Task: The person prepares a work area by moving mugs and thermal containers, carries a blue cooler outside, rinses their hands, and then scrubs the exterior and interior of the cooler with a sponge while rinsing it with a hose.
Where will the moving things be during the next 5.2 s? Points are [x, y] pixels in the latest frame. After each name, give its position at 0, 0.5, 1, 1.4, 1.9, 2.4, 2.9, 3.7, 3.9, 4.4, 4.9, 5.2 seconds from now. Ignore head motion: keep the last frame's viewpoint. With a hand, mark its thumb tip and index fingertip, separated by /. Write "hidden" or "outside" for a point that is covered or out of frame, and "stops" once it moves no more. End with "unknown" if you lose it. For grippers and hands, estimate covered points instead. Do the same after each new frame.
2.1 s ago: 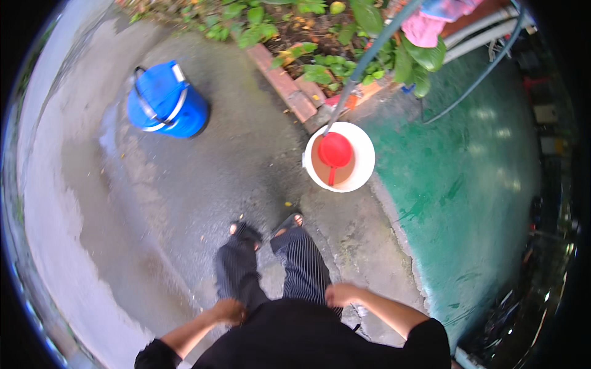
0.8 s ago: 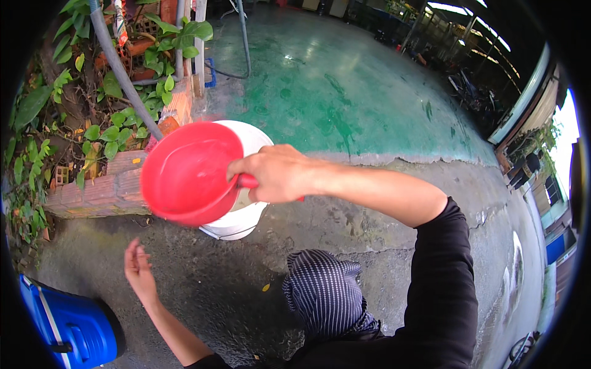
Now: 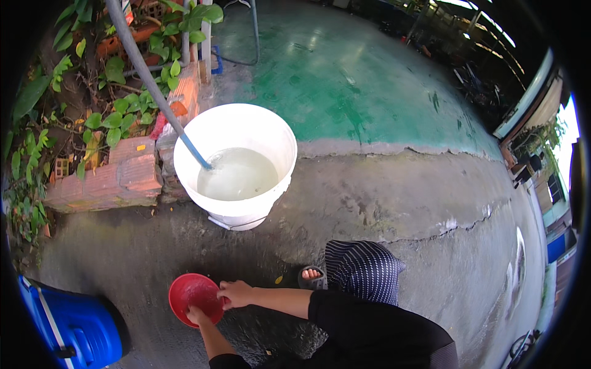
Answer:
red plastic water scoop: [196, 298] [196, 302] [196, 302] [196, 302] [196, 302] [196, 302] [196, 302] [204, 300] [205, 301] [203, 303] [161, 272] [108, 242]
blue cooler with hinged lid: [76, 327] [76, 327] [76, 327] [76, 327] [76, 327] [76, 327] [76, 327] [74, 335] [76, 340] [92, 345] stops
left hand: [188, 303]/[187, 300] [165, 264]/[169, 255] [175, 271]/[182, 259] [185, 281]/[189, 263] [187, 292]/[191, 284] [162, 269]/[164, 253] [158, 280]/[162, 256] unknown
right hand: [225, 304]/[220, 296] [172, 265]/[170, 259] [165, 290]/[164, 277] [175, 283]/[174, 274] [218, 251]/[212, 259] [157, 273]/[154, 257] [162, 225]/[168, 223] [227, 289]/[227, 278] [228, 294]/[228, 283] [226, 297]/[223, 294] [189, 261]/[193, 264] [135, 229]/[140, 230]

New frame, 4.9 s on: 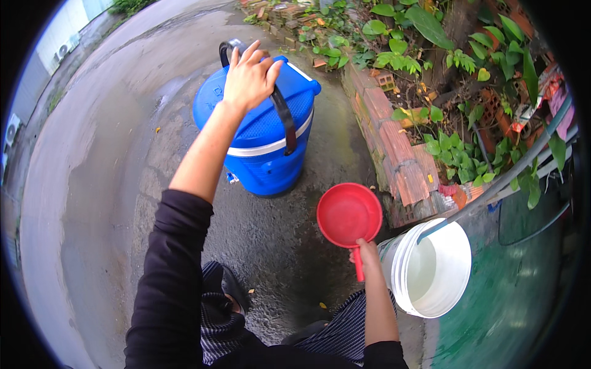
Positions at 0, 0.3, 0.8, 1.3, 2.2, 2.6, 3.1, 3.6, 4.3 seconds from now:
red plastic water scoop: [349, 215] [381, 174] [341, 64] [313, 40] [425, 268] stops
blue cooler with hinged lid: [261, 125] [265, 122] [262, 124] [262, 124] [262, 124] [262, 124] [259, 122] [268, 121] [277, 132]
dark red scouring pad: [449, 189] [449, 189] [449, 189] [449, 189] [449, 189] [449, 189] [493, 208] [227, 114] [257, 60]
left hand: [278, 67]/[272, 66] [219, 110]/[218, 94] [279, 119]/[267, 100] [282, 106]/[280, 87] [259, 102]/[270, 88] unknown
right hand: [359, 241]/[355, 242] [393, 202]/[390, 203] [362, 78]/[363, 84] [337, 75]/[347, 37] [470, 229]/[470, 222] [444, 207]/[441, 196] [499, 202]/[500, 196] [223, 127]/[231, 101] [253, 65]/[261, 55]

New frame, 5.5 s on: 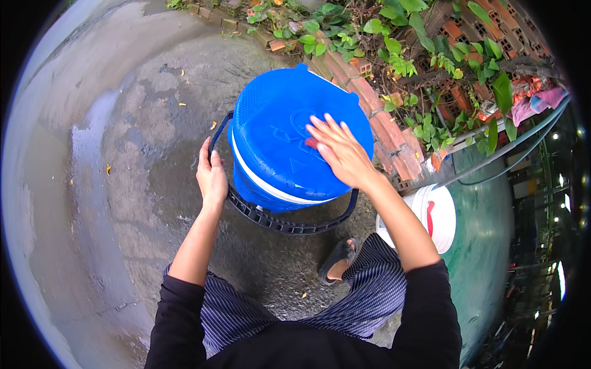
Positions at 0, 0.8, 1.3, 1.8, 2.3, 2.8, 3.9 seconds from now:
blue cooler with hinged lid: [297, 143] [294, 144] [297, 143] [290, 140] [280, 144] [295, 145] [299, 145]
dark red scouring pad: [313, 143] [318, 135] [326, 148] [319, 172] [357, 156] hidden hidden
left hand: [215, 153]/[209, 140] [211, 156]/[206, 143] [213, 156]/[208, 142] [206, 155]/[202, 142] [203, 166]/[198, 153] [213, 170]/[208, 156] [222, 170]/[212, 157]
right hand: [321, 149]/[313, 127] [317, 135]/[314, 136] [325, 152]/[327, 149] [321, 173]/[324, 173] [349, 159]/[358, 165] [364, 114]/[364, 115] [256, 108]/[254, 87]

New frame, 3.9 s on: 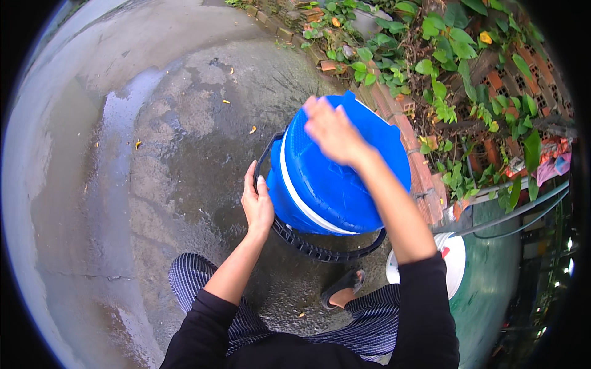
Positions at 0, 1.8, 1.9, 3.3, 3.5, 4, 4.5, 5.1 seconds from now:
blue cooler with hinged lid: [337, 171] [348, 208] [345, 208] [333, 205] [334, 204] [329, 197] [328, 192] [320, 188]
dark red scouring pad: hidden hidden hidden [390, 211] [336, 255] [295, 202] [275, 198] [292, 243]
left hand: [260, 177]/[253, 162] [252, 204]/[244, 186] [248, 206]/[240, 188] [289, 163]/[295, 134] [290, 164]/[295, 134] [292, 167]/[298, 137] [294, 164]/[302, 137] [310, 164]/[318, 135]
right hand: [309, 126]/[309, 104] [466, 55]/[464, 46] [462, 54]/[461, 45] [372, 241]/[370, 232] [338, 250]/[336, 244] [305, 223]/[303, 215] [285, 207]/[278, 203] [295, 251]/[296, 253]

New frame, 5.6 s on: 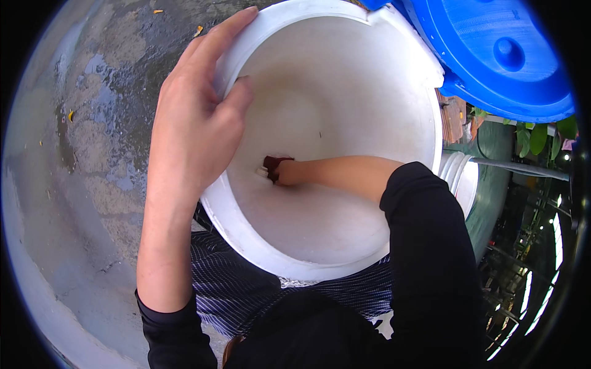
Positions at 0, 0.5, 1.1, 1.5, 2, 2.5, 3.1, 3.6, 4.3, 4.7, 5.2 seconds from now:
dark red scouring pad: [274, 167] [260, 158] [254, 158] [251, 156] [250, 160] [256, 158] [284, 160] [276, 169] [279, 170] [312, 131] [239, 154]
left hand: [254, 79]/[269, 13] [247, 80]/[255, 20] [248, 77]/[262, 17] [240, 80]/[254, 19] [274, 84]/[284, 10] [258, 81]/[264, 11] [279, 78]/[280, 5] [276, 79]/[287, 5] [274, 79]/[284, 5] [255, 80]/[271, 15] [238, 81]/[254, 19]
right hand: [279, 185]/[278, 179] [255, 171]/[263, 172] [257, 170]/[259, 167] [257, 170]/[259, 166] [260, 170]/[259, 169] [267, 167]/[268, 168] [295, 174]/[286, 166] [285, 186]/[273, 174] [289, 183]/[272, 182] [322, 148]/[324, 143] [259, 147]/[242, 141]

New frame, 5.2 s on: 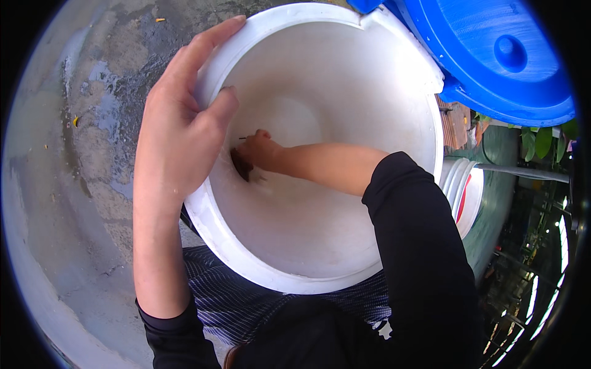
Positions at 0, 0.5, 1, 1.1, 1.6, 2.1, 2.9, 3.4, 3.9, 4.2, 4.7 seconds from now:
blue cooler with hinged lid: [312, 149] [317, 148] [317, 149] [324, 149] [326, 157] [324, 153] [315, 150] stops
dark red scouring pad: [241, 162] [317, 128] [230, 105] [291, 56] [354, 197] [412, 166] [469, 131] stops
gray hose with blue tip: [525, 172] [525, 172] [525, 172] [525, 172] [525, 172] [525, 172] [525, 172] [508, 149] [533, 204] [521, 225] [514, 226]
left hand: [225, 93]/[239, 28] [229, 95]/[239, 26] [225, 89]/[219, 35] [222, 103]/[207, 50] [225, 100]/[212, 62] [240, 91]/[222, 55] [175, 88]/[141, 83] [476, 140]/[524, 105] [471, 207]/[485, 192] [471, 208]/[476, 200] [424, 175]/[433, 145]
right hand: [260, 156]/[243, 149] [309, 160]/[308, 157] [241, 105]/[233, 107] [290, 51]/[278, 50] [360, 203]/[361, 187] [392, 166]/[390, 152] [480, 158]/[479, 157] [487, 169]/[487, 170] [529, 219]/[526, 215] [520, 231]/[520, 228] [513, 223]/[507, 224]

